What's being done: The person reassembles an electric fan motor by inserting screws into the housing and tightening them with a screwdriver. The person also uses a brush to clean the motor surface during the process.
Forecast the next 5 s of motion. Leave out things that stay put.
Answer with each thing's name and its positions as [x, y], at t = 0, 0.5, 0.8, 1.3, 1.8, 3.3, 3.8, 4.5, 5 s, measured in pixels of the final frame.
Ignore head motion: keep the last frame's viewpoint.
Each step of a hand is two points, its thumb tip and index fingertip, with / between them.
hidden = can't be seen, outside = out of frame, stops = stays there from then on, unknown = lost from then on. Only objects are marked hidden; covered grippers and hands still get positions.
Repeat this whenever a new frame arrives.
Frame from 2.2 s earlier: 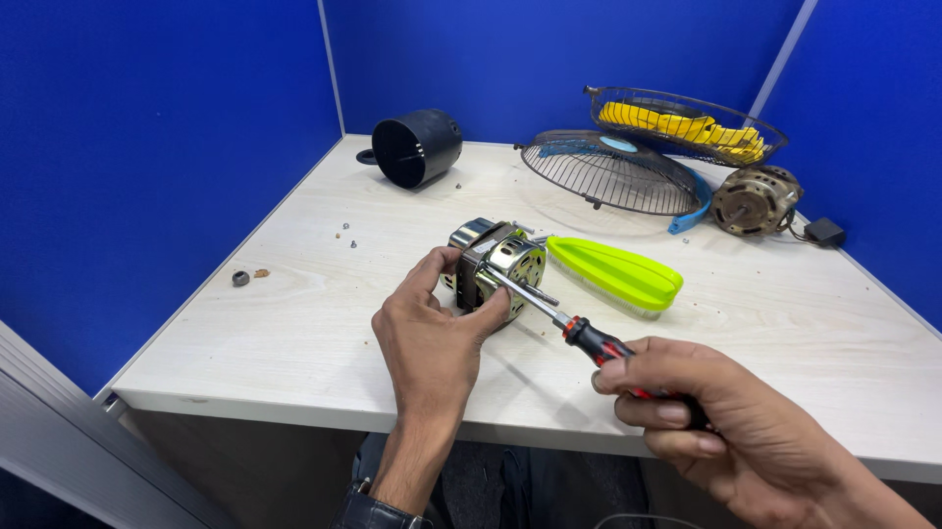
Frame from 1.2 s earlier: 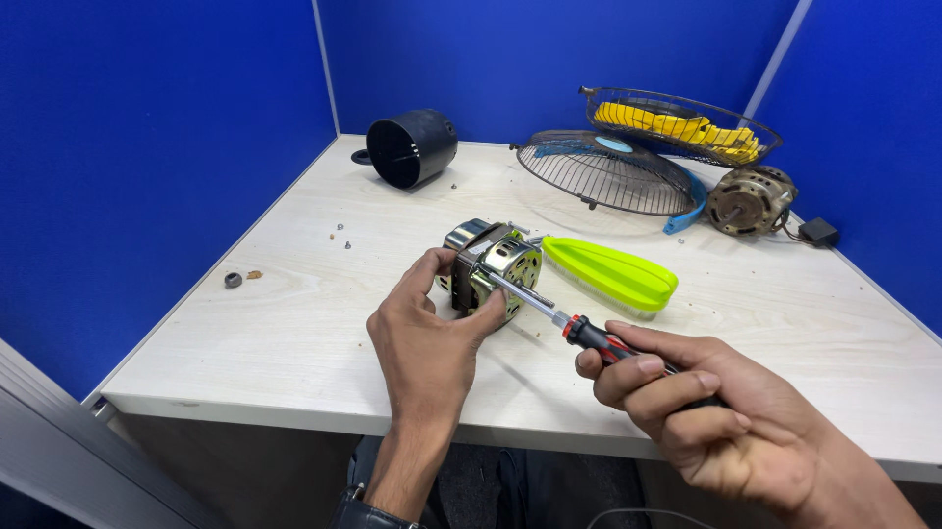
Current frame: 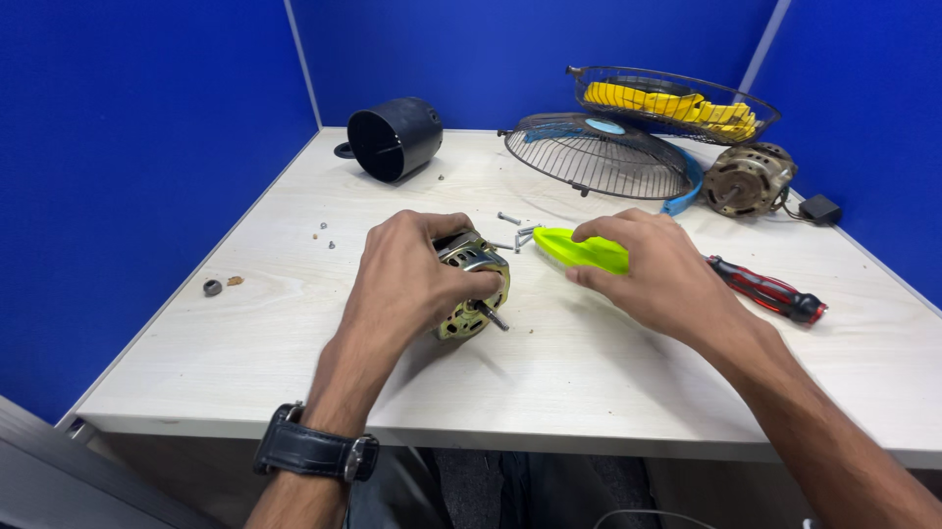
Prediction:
shiny metal fan motor: [468, 282] [427, 284] [439, 286] [442, 287] [447, 287] [431, 290] [431, 289] [437, 294] [436, 297]
neon green brush: [596, 253] [674, 256] stops
long silver screw: hidden hidden hidden [508, 202] [474, 252] hidden hidden hidden hidden
left hand: [488, 288]/[455, 235] [453, 295]/[428, 250] [462, 292]/[419, 231] [469, 288]/[414, 232] [471, 288]/[440, 251] [311, 223]/[305, 220] [413, 228]/[408, 226] [430, 224]/[428, 225] [448, 242]/[423, 235]
right hand: [580, 280]/[584, 244] [534, 232]/[532, 221] [489, 242]/[473, 233] [511, 180]/[498, 185] [490, 262]/[480, 247] [471, 249]/[447, 230] [470, 250]/[454, 231] [473, 253]/[461, 238] [473, 252]/[462, 240]

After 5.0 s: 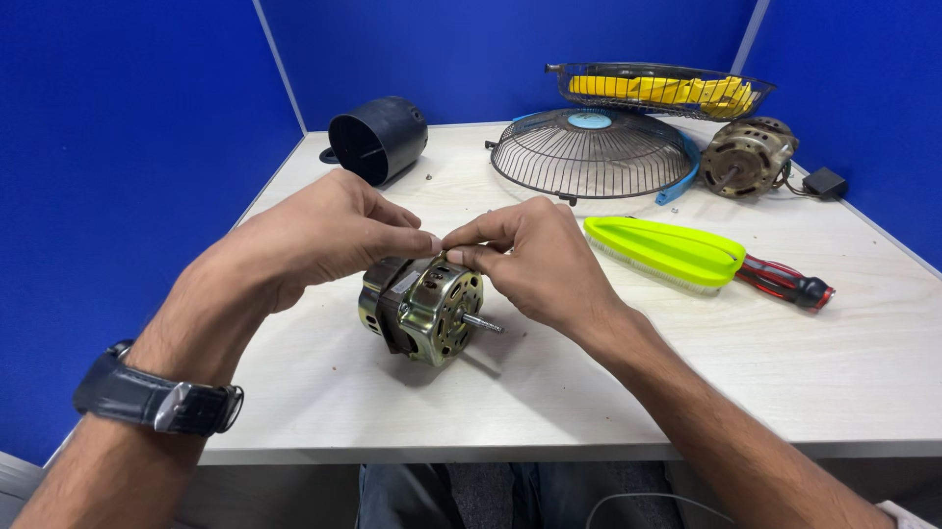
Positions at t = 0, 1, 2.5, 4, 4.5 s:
red and black screwdriver: [760, 272] [760, 272] [751, 200] [585, 307] [583, 298]
left hand: [431, 249]/[408, 242] [480, 303]/[397, 257] [461, 290]/[409, 253] stops
right hand: [458, 258]/[446, 245] [464, 258]/[451, 245] [837, 241]/[814, 240] [615, 331]/[624, 319] [625, 340]/[646, 319]

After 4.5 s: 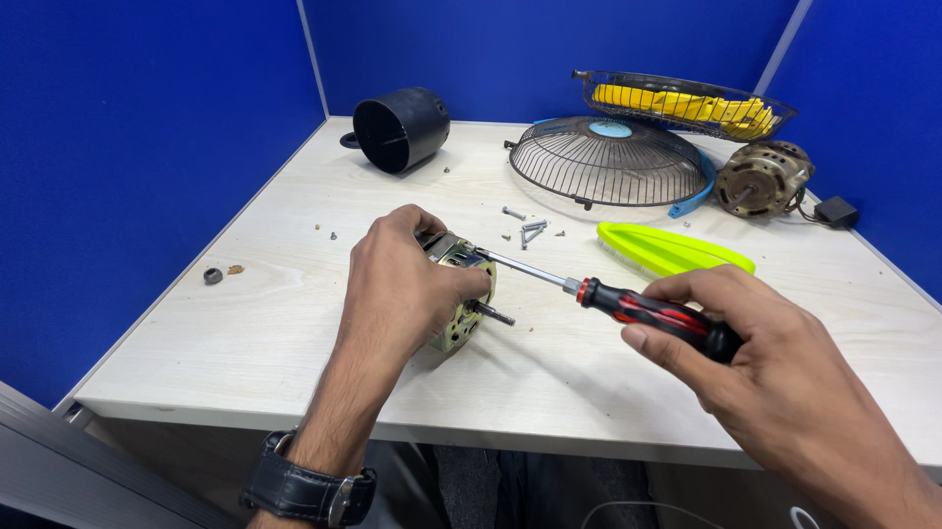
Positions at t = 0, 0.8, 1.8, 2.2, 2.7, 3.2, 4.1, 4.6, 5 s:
red and black screwdriver: [606, 298] [591, 312] [596, 302] [593, 310] [593, 307] [590, 310] stops
right hand: [643, 342]/[663, 325] [614, 356]/[648, 331] [646, 298]/[643, 322] [625, 340]/[653, 343] [626, 328]/[646, 324] [621, 338]/[651, 314] [618, 336]/[642, 319] [604, 346]/[625, 321] [622, 336]/[632, 339]

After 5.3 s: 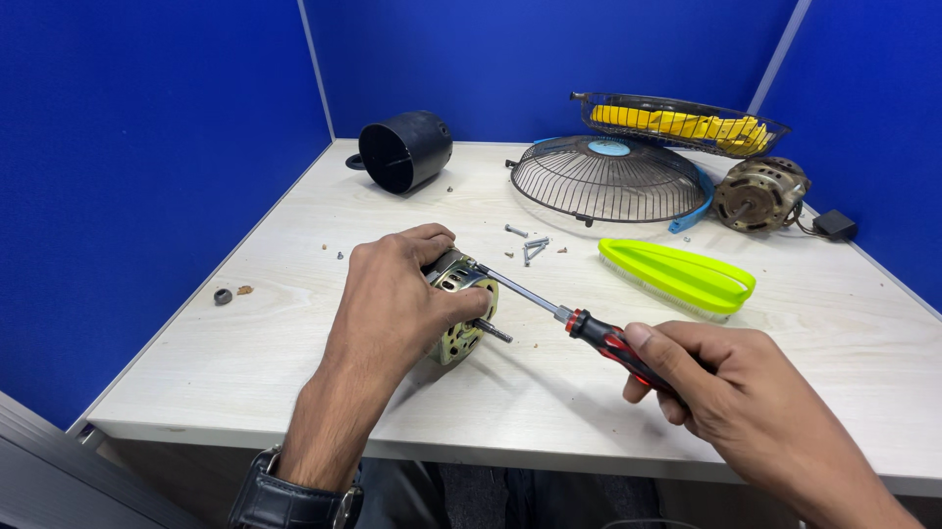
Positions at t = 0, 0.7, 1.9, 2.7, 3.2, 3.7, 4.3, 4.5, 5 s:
right hand: [618, 355]/[639, 356] [614, 373]/[642, 348] [635, 332]/[636, 356] [628, 355]/[637, 358] [617, 355]/[637, 366] [610, 368]/[633, 368] [637, 372]/[651, 361] [634, 356]/[652, 339] [636, 363]/[668, 337]

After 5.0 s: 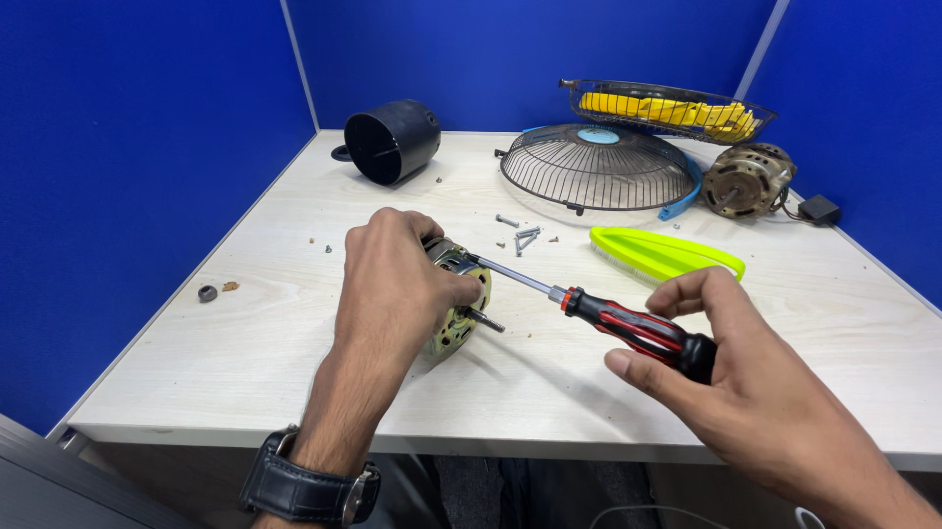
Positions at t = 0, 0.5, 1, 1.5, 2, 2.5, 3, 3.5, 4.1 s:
red and black screwdriver: [587, 307] [585, 312] [582, 317] [581, 316] [585, 313] [588, 307] [587, 318] [586, 327] [587, 328]
left hand: [473, 291]/[436, 247] [475, 291]/[435, 249] [476, 291]/[436, 249] [476, 291]/[434, 248] [477, 294]/[435, 250] [478, 292]/[438, 249] [476, 296]/[441, 266] [477, 254]/[449, 250] [469, 245]/[455, 254]
right hand: [629, 350]/[660, 324] [617, 351]/[649, 331] [620, 362]/[646, 355] [623, 341]/[626, 347] [634, 337]/[639, 354] [635, 363]/[664, 325] [648, 342]/[644, 343] [642, 341]/[636, 353] [644, 379]/[646, 384]

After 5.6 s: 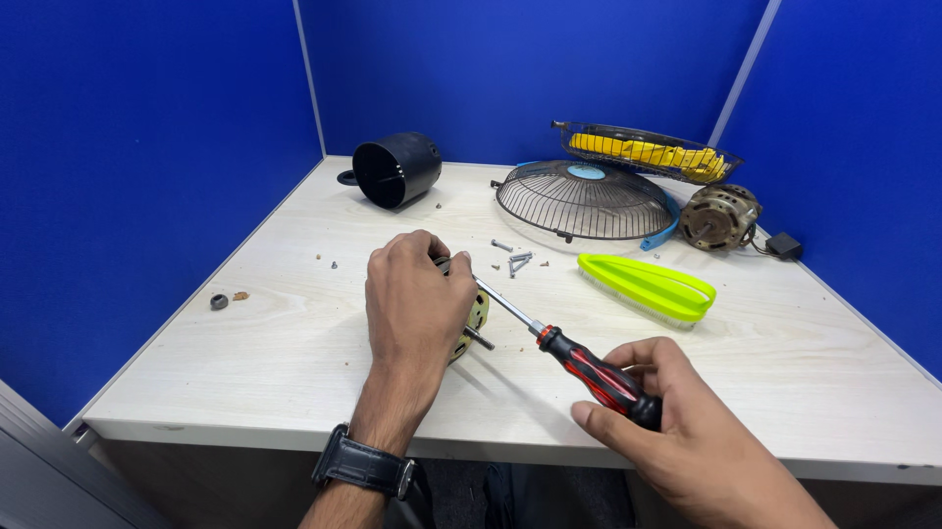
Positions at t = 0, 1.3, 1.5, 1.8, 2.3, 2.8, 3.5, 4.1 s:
right hand: [590, 396]/[609, 382] [585, 402]/[610, 378] [610, 380]/[614, 398] [592, 393]/[630, 373] [616, 361]/[621, 405] [615, 375]/[621, 403] [613, 373]/[608, 391] [608, 372]/[606, 397]

